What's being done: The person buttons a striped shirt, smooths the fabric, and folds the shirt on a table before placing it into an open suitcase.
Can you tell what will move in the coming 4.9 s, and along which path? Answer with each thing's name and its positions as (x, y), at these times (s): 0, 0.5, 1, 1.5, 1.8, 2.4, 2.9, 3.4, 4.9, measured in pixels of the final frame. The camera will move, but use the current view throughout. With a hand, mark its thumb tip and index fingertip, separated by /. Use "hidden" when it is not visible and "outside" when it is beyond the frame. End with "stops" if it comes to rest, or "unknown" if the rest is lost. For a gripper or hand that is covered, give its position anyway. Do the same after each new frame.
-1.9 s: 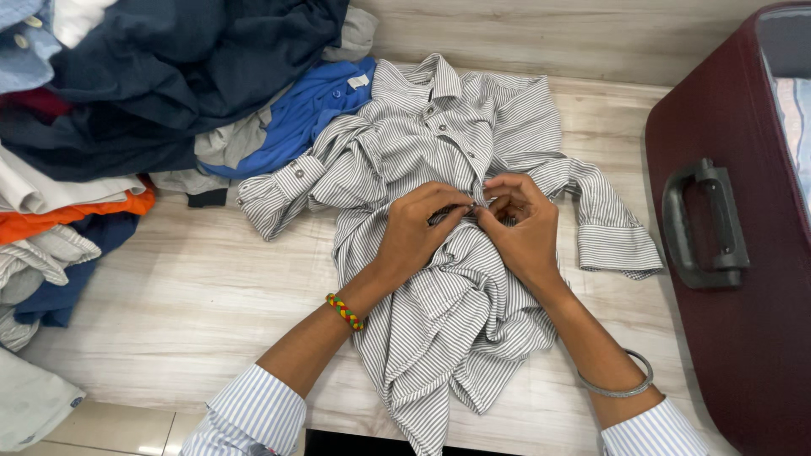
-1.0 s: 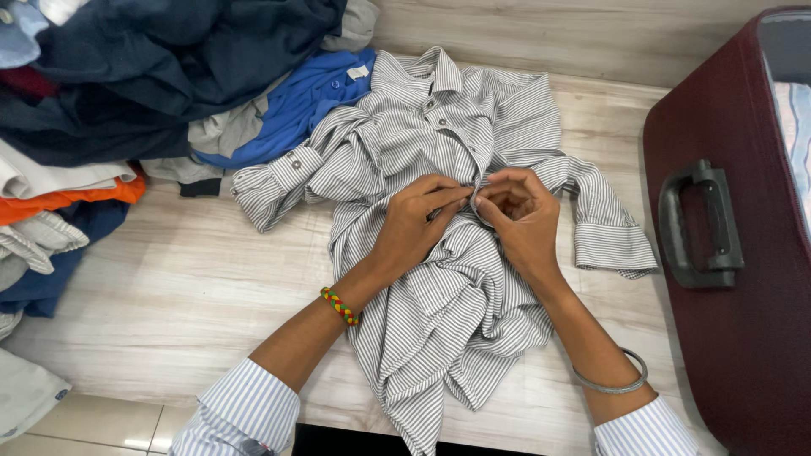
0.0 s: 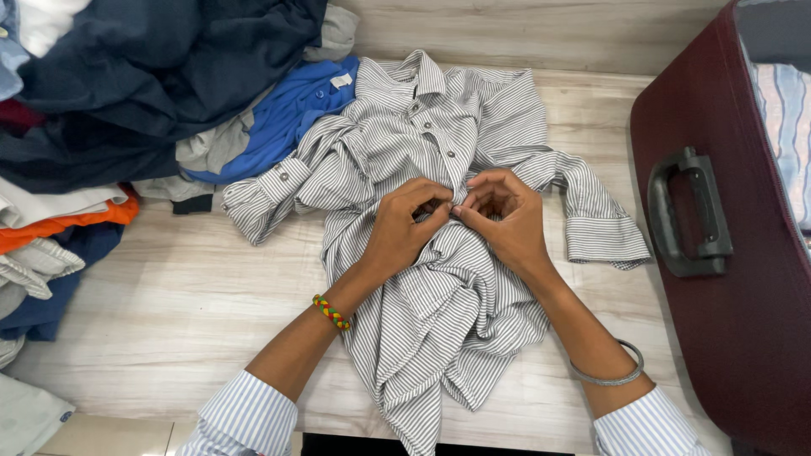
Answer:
left hand: (447, 210)/(452, 195) (449, 214)/(447, 199) (444, 208)/(442, 199) (461, 219)/(457, 200) (451, 208)/(445, 174) (444, 206)/(440, 177) (416, 171)/(416, 162) (431, 186)/(435, 176) (451, 210)/(455, 192)
right hand: (458, 210)/(468, 184) (456, 211)/(467, 188) (460, 206)/(475, 188) (486, 184)/(505, 169) (456, 213)/(476, 180) (513, 180)/(509, 162) (532, 165)/(525, 145) (515, 177)/(513, 156) (469, 203)/(483, 178)

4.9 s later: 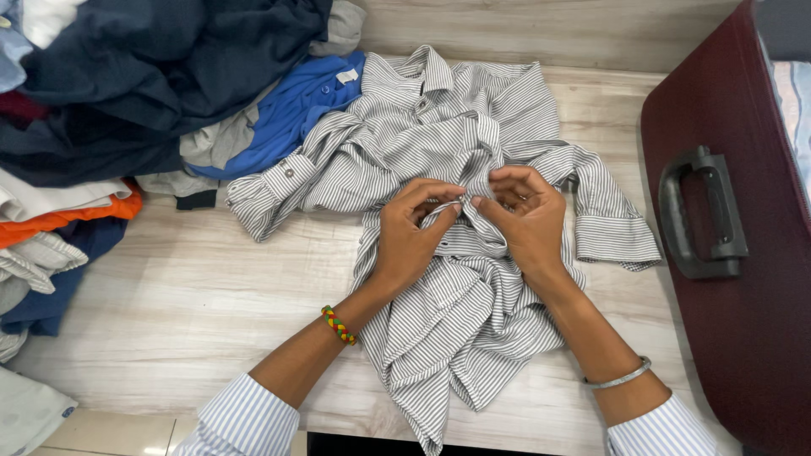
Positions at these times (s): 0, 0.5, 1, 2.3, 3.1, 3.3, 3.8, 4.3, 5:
left hand: (457, 208)/(462, 190) (457, 212)/(463, 192) (460, 211)/(467, 194) (461, 219)/(460, 187) (449, 211)/(452, 183) (449, 211)/(450, 183) (452, 205)/(449, 185) (454, 210)/(453, 181) (466, 231)/(469, 214)
right hand: (476, 202)/(490, 177) (472, 207)/(488, 175) (473, 207)/(487, 180) (471, 207)/(484, 187) (466, 207)/(477, 186) (463, 211)/(477, 186) (462, 211)/(473, 190) (470, 212)/(483, 200) (539, 173)/(562, 180)

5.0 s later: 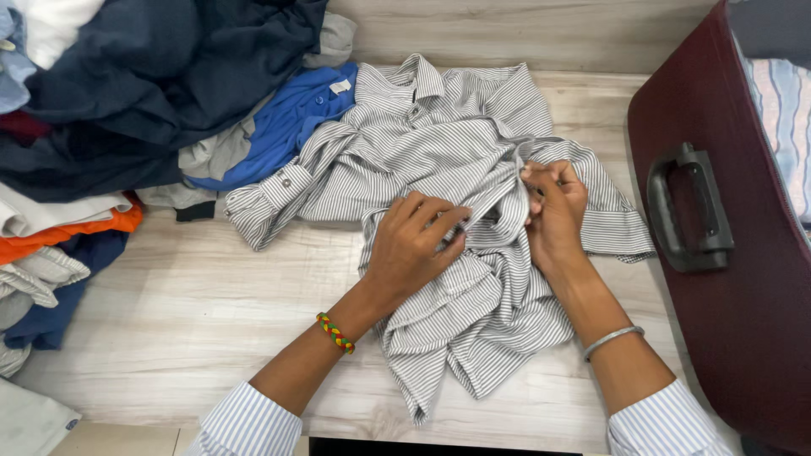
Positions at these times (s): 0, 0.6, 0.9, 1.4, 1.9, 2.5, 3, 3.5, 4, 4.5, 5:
left hand: (459, 233)/(462, 216) (456, 227)/(446, 190) (450, 214)/(447, 208) (468, 225)/(459, 201) (451, 209)/(450, 195) (454, 220)/(458, 204) (450, 213)/(454, 203) (451, 209)/(456, 200) (450, 210)/(452, 195) (447, 212)/(446, 193) (450, 212)/(445, 190)
right hand: (528, 174)/(551, 180) (486, 215)/(515, 143) (516, 182)/(528, 156) (507, 188)/(523, 151) (481, 206)/(487, 194) (468, 213)/(478, 210) (467, 212)/(466, 203) (469, 209)/(468, 200) (464, 215)/(462, 201) (454, 219)/(458, 207) (464, 214)/(462, 205)

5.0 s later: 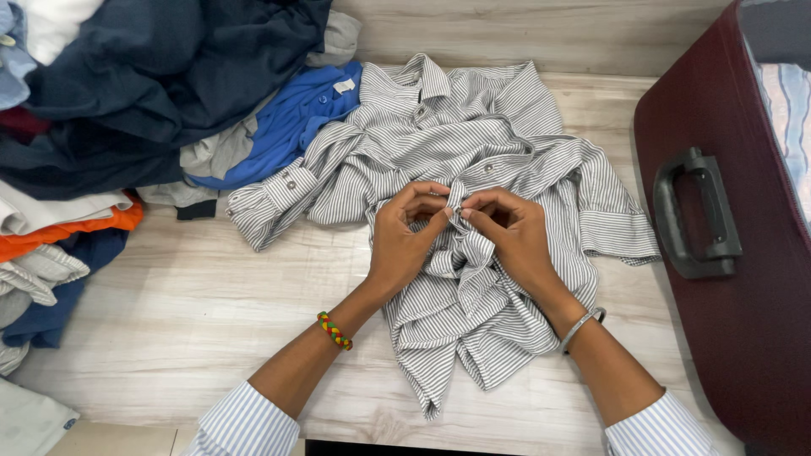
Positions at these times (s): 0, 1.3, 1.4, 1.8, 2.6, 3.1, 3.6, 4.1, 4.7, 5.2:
grey and white striped shirt: (457, 219) (458, 219) (458, 219) (469, 204) (507, 171) (503, 170) (499, 173) (499, 175) (500, 174) (494, 178)
left hand: (451, 212)/(447, 191) (443, 215)/(447, 204) (437, 207)/(439, 197) (464, 198)/(468, 169) (549, 113)/(548, 81) (556, 113)/(565, 74) (546, 113)/(557, 81) (552, 115)/(547, 92) (537, 100)/(545, 21) (534, 102)/(538, 18)
right hand: (465, 215)/(463, 206) (494, 195)/(499, 178) (478, 212)/(482, 189) (553, 139)/(548, 121) (622, 111)/(665, 38) (585, 92)/(638, 21) (570, 83)/(633, 10) (591, 77)/(643, 13) (564, 94)/(634, 33) (549, 105)/(599, 47)

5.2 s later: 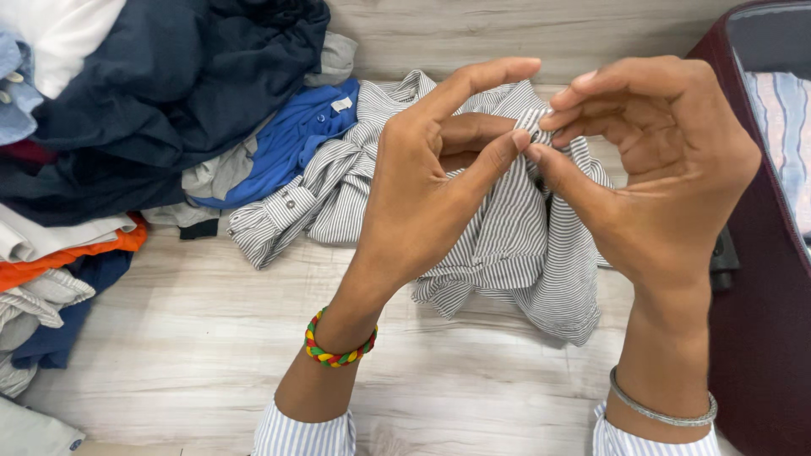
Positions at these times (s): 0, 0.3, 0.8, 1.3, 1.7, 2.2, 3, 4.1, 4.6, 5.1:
grey and white striped shirt: (487, 213) (486, 213) (487, 219) (485, 219) (487, 217) (494, 231) (496, 220) (491, 218) (501, 225) (502, 221)
left hand: (523, 140)/(525, 61) (521, 128)/(503, 72) (522, 137)/(516, 79) (526, 140)/(508, 68) (550, 138)/(548, 101) (540, 151)/(537, 135) (536, 150)/(542, 137) (455, 84)/(421, 62) (544, 135)/(485, 47) (539, 134)/(516, 93)
right hand: (540, 142)/(585, 89) (527, 139)/(554, 111) (539, 142)/(556, 118) (533, 143)/(550, 120) (578, 124)/(595, 100) (540, 190)/(572, 117) (552, 159)/(564, 129) (623, 169)/(580, 149) (564, 154)/(579, 131) (557, 148)/(576, 154)

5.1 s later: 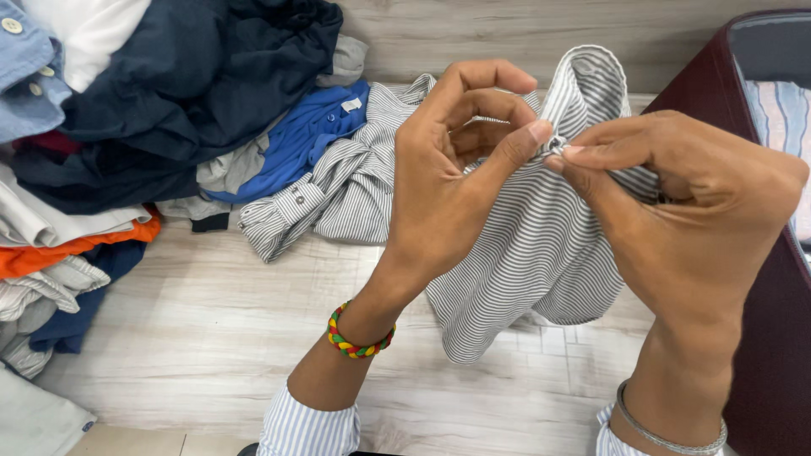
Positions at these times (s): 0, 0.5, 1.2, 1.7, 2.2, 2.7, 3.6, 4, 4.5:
grey and white striped shirt: (507, 218) (501, 217) (497, 221) (495, 221) (478, 197) (502, 221) (494, 225) (484, 228) (503, 242)
left hand: (545, 133)/(523, 92) (545, 141)/(543, 124) (560, 158)/(548, 144) (527, 121)/(522, 130) (428, 62)/(421, 90) (555, 147)/(531, 126) (531, 121)/(524, 116) (508, 101)/(506, 105) (381, 64)/(385, 79)
right hand: (562, 147)/(581, 153) (563, 135)/(580, 145) (567, 145)/(600, 121) (570, 156)/(606, 151) (523, 243)/(539, 169) (611, 164)/(582, 125) (544, 142)/(541, 128) (521, 181)/(511, 155) (692, 161)/(657, 186)

